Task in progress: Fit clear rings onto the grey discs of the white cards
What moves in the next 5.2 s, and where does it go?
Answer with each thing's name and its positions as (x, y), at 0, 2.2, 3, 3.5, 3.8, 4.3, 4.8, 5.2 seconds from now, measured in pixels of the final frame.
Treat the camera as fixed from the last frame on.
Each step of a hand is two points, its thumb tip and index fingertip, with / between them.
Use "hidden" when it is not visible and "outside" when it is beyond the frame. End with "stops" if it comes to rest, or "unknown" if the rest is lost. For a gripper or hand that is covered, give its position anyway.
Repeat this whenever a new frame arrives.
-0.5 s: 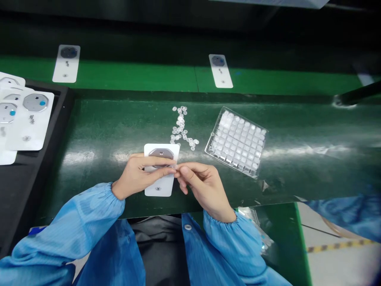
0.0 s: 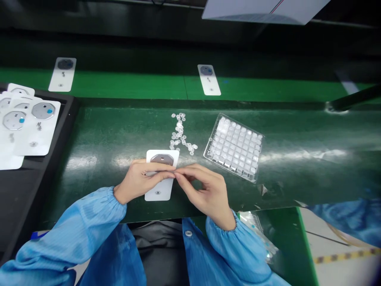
white card with grey disc: (161, 175) (161, 180) (71, 58) stops
white card with grey disc: (63, 74) (63, 74) hidden hidden (137, 179) (152, 196) stops
left hand: (174, 176)/(177, 171) (169, 169)/(160, 140) unknown
right hand: (177, 174)/(172, 174) (168, 168)/(170, 165) (111, 91)/(120, 102) (144, 119)/(143, 122) (139, 177)/(136, 175) (168, 185)/(156, 178) (163, 180)/(156, 178) (195, 170)/(193, 171)

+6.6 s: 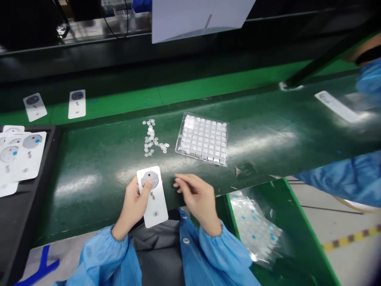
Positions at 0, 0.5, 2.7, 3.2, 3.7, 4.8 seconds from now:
white card with grey disc: (152, 196) (157, 198) hidden hidden hidden (126, 173)
left hand: (153, 180)/(153, 180) (161, 182)/(158, 183) unknown
right hand: (178, 178)/(173, 177) (170, 179)/(165, 182) (250, 199)/(252, 200) (273, 209)/(269, 203) (276, 187)/(283, 182) (138, 160)/(126, 155)

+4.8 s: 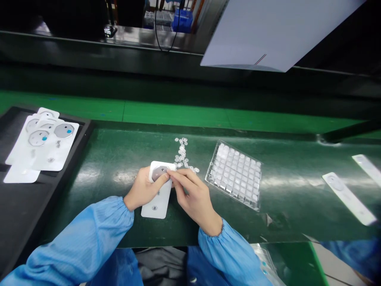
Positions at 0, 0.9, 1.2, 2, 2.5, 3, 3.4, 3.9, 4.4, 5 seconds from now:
white card with grey disc: (158, 190) (163, 191) (163, 192) (163, 191) (166, 194) (167, 190) stops
left hand: (171, 175)/(170, 176) (170, 177)/(171, 179) (170, 178)/(171, 178) (168, 176)/(171, 178) (173, 180)/(174, 184) (169, 178)/(174, 179) (169, 178)/(173, 180) (169, 176)/(173, 172) (170, 177)/(173, 177) (169, 174)/(171, 173)
right hand: (175, 180)/(165, 171) (175, 176)/(171, 175) (176, 177)/(171, 175) (176, 180)/(170, 179) (172, 178)/(176, 162) (170, 175)/(166, 172) (170, 175)/(167, 172) (179, 175)/(170, 170) (178, 175)/(171, 173) (177, 178)/(170, 177)

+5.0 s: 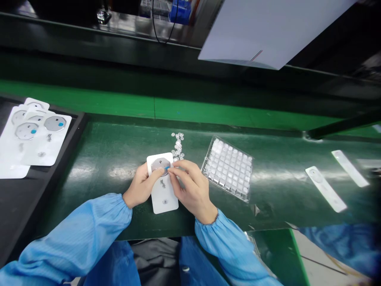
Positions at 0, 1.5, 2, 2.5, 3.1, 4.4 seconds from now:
white card with grey disc: (163, 183) (26, 132) (26, 142) stops
white card with grey disc: (19, 149) hidden outside (179, 213) (168, 198) (173, 204)
left hand: (165, 169)/(167, 168) (77, 129)/(64, 120) outside (170, 205)/(167, 188) (176, 182)/(174, 177) (175, 182)/(177, 188)

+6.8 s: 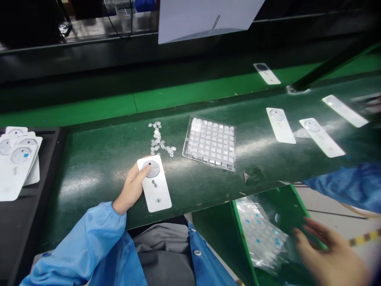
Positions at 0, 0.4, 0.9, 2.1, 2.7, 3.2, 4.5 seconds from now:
left hand: (153, 166)/(152, 158) (151, 169)/(148, 160) (157, 171)/(147, 162) (162, 179)/(151, 167) (156, 170)/(152, 169) (156, 181)/(154, 164) (159, 174)/(154, 168)
right hand: (293, 225)/(297, 223) (291, 219)/(282, 216) (226, 195)/(227, 191) (162, 196)/(155, 190) stops

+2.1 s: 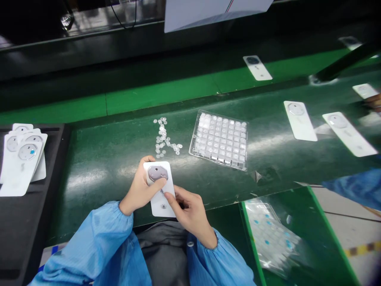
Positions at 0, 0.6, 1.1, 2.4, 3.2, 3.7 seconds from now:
left hand: (167, 178)/(155, 165) (161, 169)/(157, 167) (161, 180)/(159, 162) (165, 173)/(159, 166) (166, 169)/(159, 168) (162, 179)/(163, 164)

